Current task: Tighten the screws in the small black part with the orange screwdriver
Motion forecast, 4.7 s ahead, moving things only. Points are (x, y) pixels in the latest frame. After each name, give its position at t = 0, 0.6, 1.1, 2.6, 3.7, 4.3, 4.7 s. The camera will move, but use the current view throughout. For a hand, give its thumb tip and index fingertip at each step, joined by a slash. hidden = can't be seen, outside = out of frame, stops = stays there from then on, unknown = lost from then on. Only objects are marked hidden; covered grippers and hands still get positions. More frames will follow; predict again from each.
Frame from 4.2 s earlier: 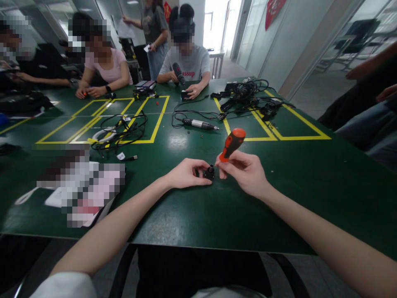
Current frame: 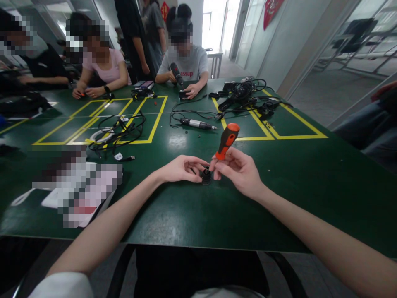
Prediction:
left hand: (220, 184)/(227, 169) (222, 184)/(223, 173) (220, 185)/(228, 171) (226, 188)/(226, 175) stops

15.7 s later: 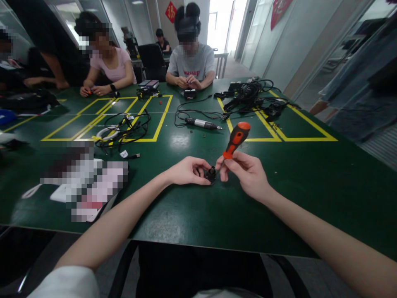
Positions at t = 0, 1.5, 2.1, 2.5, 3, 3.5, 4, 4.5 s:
right hand: (241, 160)/(237, 165) (239, 165)/(239, 163) (237, 162)/(238, 160) (236, 169)/(237, 168) (236, 167)/(240, 165) (236, 167)/(239, 165) (239, 165)/(240, 165) (241, 163)/(237, 166)

